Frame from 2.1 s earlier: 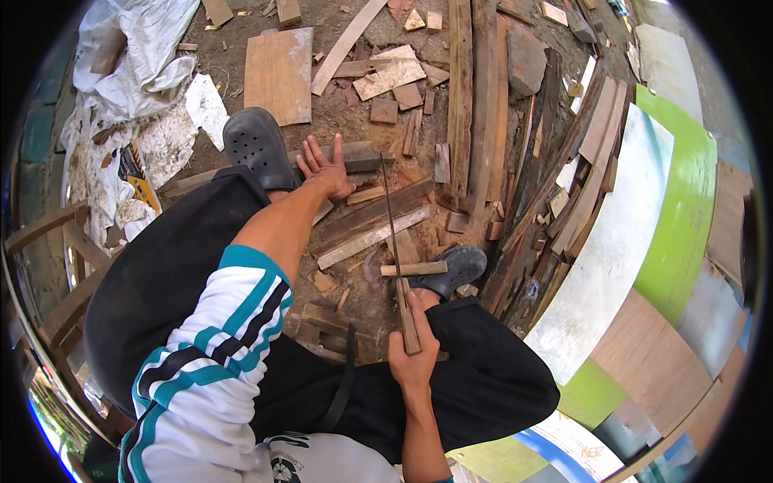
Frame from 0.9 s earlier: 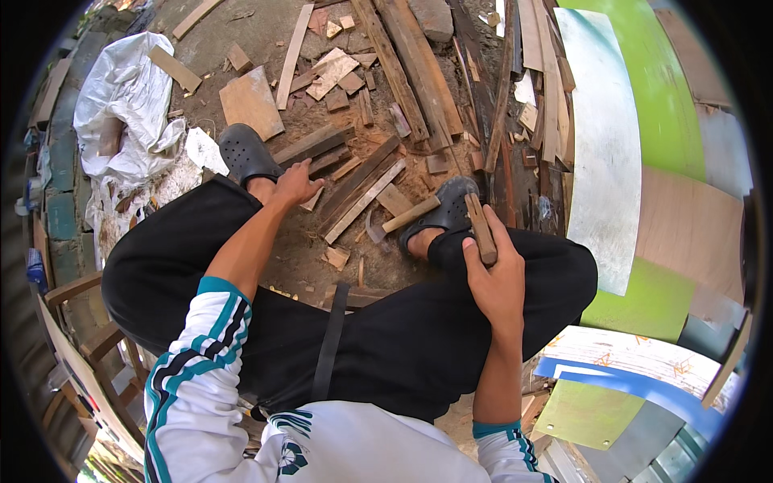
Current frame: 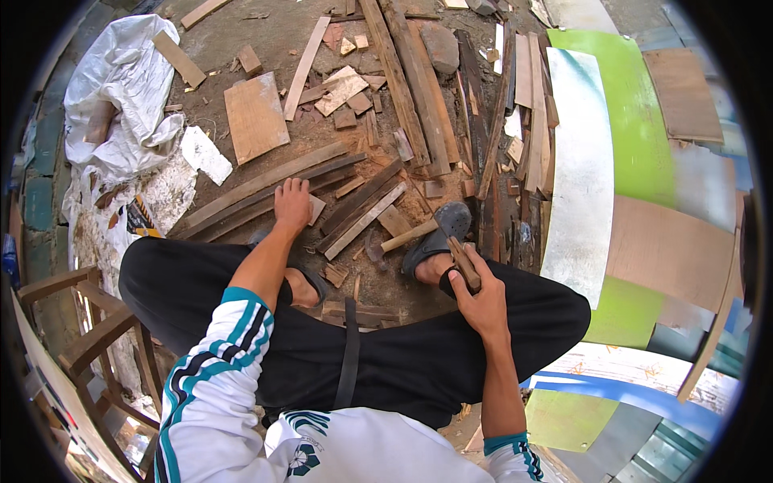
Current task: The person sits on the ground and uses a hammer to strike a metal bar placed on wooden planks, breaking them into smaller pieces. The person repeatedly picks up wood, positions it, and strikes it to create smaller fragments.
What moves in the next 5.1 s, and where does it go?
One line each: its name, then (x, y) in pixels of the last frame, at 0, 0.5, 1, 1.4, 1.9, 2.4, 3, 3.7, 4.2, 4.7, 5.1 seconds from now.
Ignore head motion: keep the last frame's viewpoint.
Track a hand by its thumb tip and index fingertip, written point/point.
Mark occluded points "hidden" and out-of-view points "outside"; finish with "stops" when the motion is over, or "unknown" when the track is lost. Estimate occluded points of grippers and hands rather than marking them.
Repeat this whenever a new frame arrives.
hand saw with wooden handle: (447, 235) (438, 159) (457, 179) (490, 208) (499, 206) (483, 192) stops
long dark narrow wooden batten: (268, 199) (271, 197) (303, 196) (309, 123) (224, 72) (231, 176) (215, 176) (192, 161) (198, 159) (214, 166) (228, 184)
long wide weathered plank: (417, 82) (417, 82) (417, 82) (417, 82) (417, 82) (421, 72) (415, 53) (378, 55) (304, 146) (314, 152) (315, 144)
short pale wooden strip: (366, 220) (366, 220) (366, 220) (366, 220) (366, 220) (366, 220) (366, 220) (366, 220) (366, 220) (366, 220) (382, 208)
short dark wooden piece: (361, 197) (361, 197) (361, 197) (361, 197) (361, 197) (361, 197) (361, 197) (361, 197) (361, 197) (361, 197) (377, 186)
left hand: (311, 203)/(305, 181) (309, 184)/(296, 175) (332, 181)/(320, 178) (313, 109)/(306, 119) (228, 64)/(224, 79) (274, 156)/(253, 162) (254, 143)/(239, 162) (227, 115)/(218, 140) (242, 109)/(230, 129) (250, 130)/(234, 148) (265, 159)/(246, 167)
right hand: (456, 273)/(470, 246) (467, 209)/(480, 180) (437, 242)/(456, 200) (460, 247)/(475, 218) (461, 231)/(476, 219) (437, 168)/(456, 160) (443, 163)/(455, 154) (410, 155)/(414, 150) (326, 262)/(335, 258) (328, 253)/(349, 238) (351, 227)/(337, 209)

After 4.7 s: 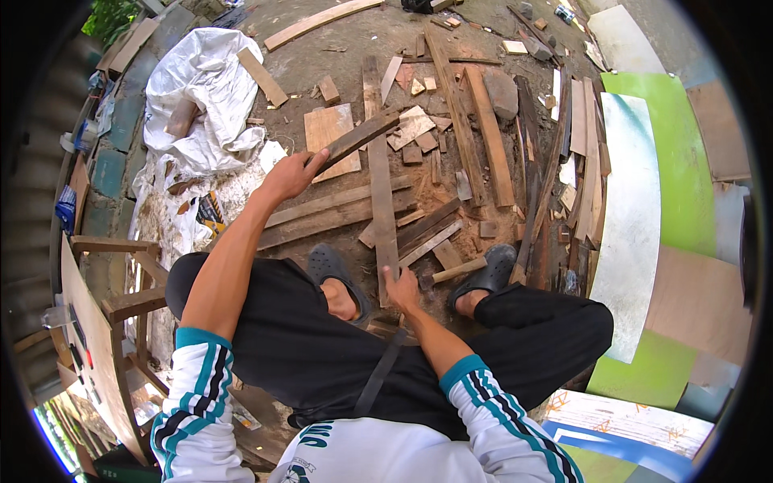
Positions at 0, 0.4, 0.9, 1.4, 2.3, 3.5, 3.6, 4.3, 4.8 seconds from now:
long dark narrow wooden batten: (292, 179) (301, 197) (313, 190) (333, 202) (342, 214) (353, 234) (356, 234) (351, 235) (349, 232)
long wide weathered plank: (380, 181) (382, 174) (382, 174) (382, 174) (382, 174) (377, 199) (380, 199) (376, 192) (373, 194)
short pale wooden strip: (428, 245) (437, 241) (445, 233) stops
short dark wooden piece: (425, 223) (434, 221) (448, 215) stops
left hand: (327, 153)/(310, 166) (337, 180)/(319, 185) (357, 174)/(337, 178) (375, 190)/(352, 182) (384, 240)/(367, 193) (385, 236)/(385, 209) stops
right hand: (382, 276)/(404, 266) (407, 256)/(396, 238) (431, 238)/(424, 216) (473, 261)/(482, 242) (504, 257)/(519, 260) (403, 299)/(424, 290) (411, 295)/(431, 288) (401, 304)/(413, 305) (411, 282)/(421, 285)

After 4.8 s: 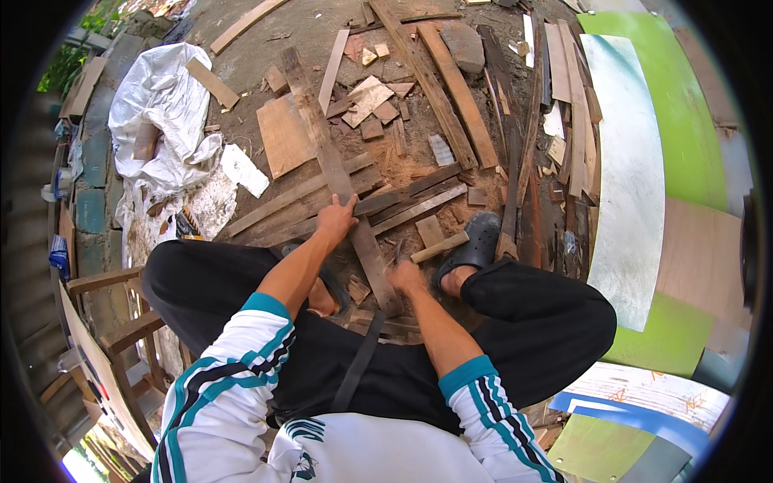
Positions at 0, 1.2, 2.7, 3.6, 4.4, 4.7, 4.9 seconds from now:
hand saw with wooden handle: (508, 217) (514, 197) (395, 218) (371, 214) (375, 191) (390, 209) (391, 196)
long dark narrow wooden batten: (320, 222) (340, 217) (327, 210) (340, 206) (337, 208) stops
left hand: (357, 221)/(357, 194) (370, 218)/(365, 196) (377, 191)/(368, 178) (390, 174)/(383, 179) (382, 168)/(380, 189) stops
right hand: (393, 266)/(405, 267) (529, 218)/(534, 211) (429, 272)/(439, 242) (402, 261)/(415, 236) (400, 242)/(410, 215) (408, 269)/(418, 237) (404, 249)/(411, 224)

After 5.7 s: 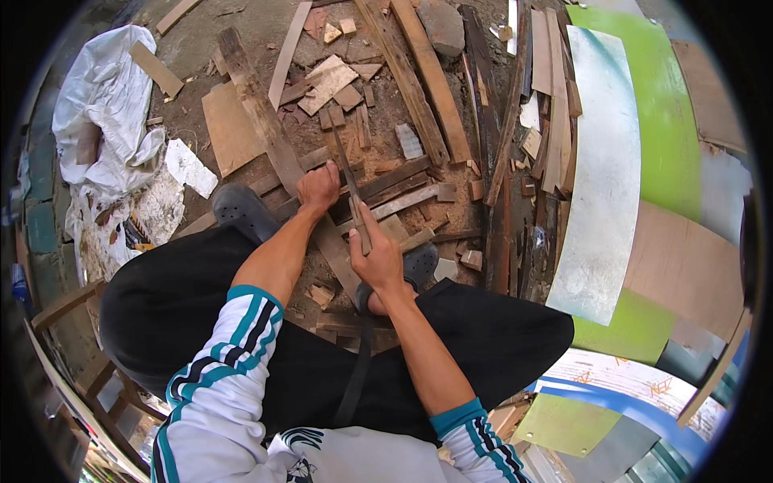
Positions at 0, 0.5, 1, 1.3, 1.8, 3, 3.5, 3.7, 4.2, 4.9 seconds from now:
hand saw with wooden handle: (351, 191) (357, 208) (354, 201) (358, 199) (366, 247) (344, 199) (359, 250) (355, 244) (365, 248) (358, 240)
left hand: (332, 165)/(329, 184) (327, 165)/(324, 185) (330, 174)/(323, 174) (336, 192)/(323, 170) (355, 190)/(339, 177) (356, 190)/(346, 178) (361, 200)/(348, 184) (359, 197)/(345, 178) (351, 188)/(338, 173) (358, 192)/(340, 187)
right hand: (361, 241)/(369, 210) (371, 268)/(377, 238) (359, 259)/(370, 223) (356, 258)/(369, 217) (374, 298)/(380, 265) (359, 238)/(367, 218) (376, 301)/(385, 266) (362, 284)/(373, 252) (374, 292)/(382, 260) (369, 283)/(379, 252)

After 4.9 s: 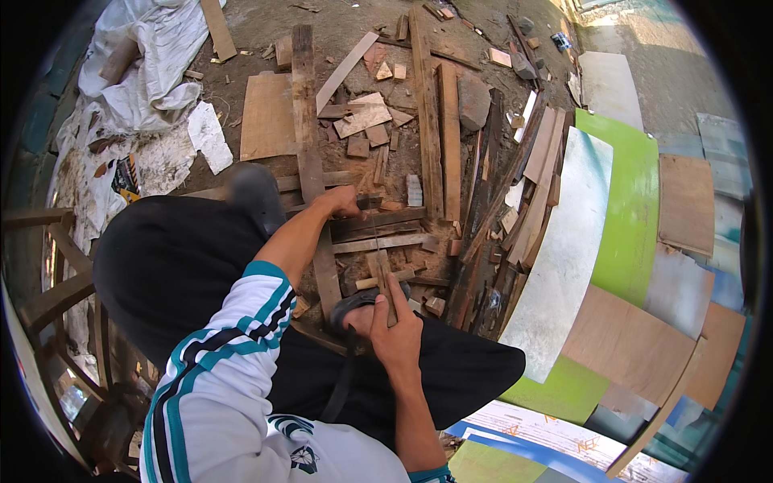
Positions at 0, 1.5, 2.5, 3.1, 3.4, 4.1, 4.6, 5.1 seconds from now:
hand saw with wooden handle: (380, 260) (379, 268) (383, 292) (384, 285) (384, 289) (379, 251) (381, 271) (377, 232)
right hand: (383, 297)/(393, 274) (376, 314)/(389, 288) (377, 333)/(390, 306) (385, 331)/(395, 307) (385, 333)/(395, 309) (375, 294)/(386, 270) (377, 305)/(388, 280) (375, 283)/(384, 262)

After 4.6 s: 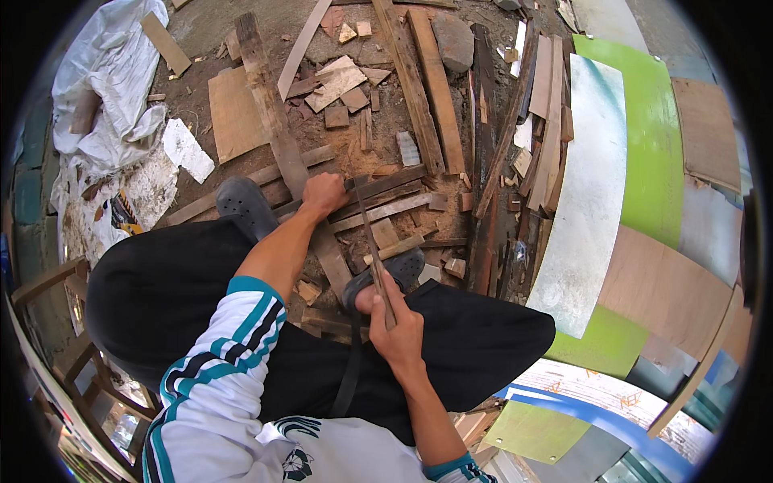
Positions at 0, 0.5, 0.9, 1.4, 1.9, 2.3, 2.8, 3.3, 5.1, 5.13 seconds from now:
hand saw with wooden handle: (372, 248) (362, 206) (362, 208) (377, 262) (363, 202) (364, 207) (380, 257) (376, 238) (370, 247) (376, 260)
right hand: (375, 286)/(382, 256) (371, 262)/(378, 236) (371, 264)/(378, 237) (379, 309)/(386, 278) (370, 259)/(378, 233) (367, 267)/(374, 239) (381, 302)/(389, 272) (379, 289)/(384, 261) (377, 299)/(384, 269) (383, 323)/(391, 293)

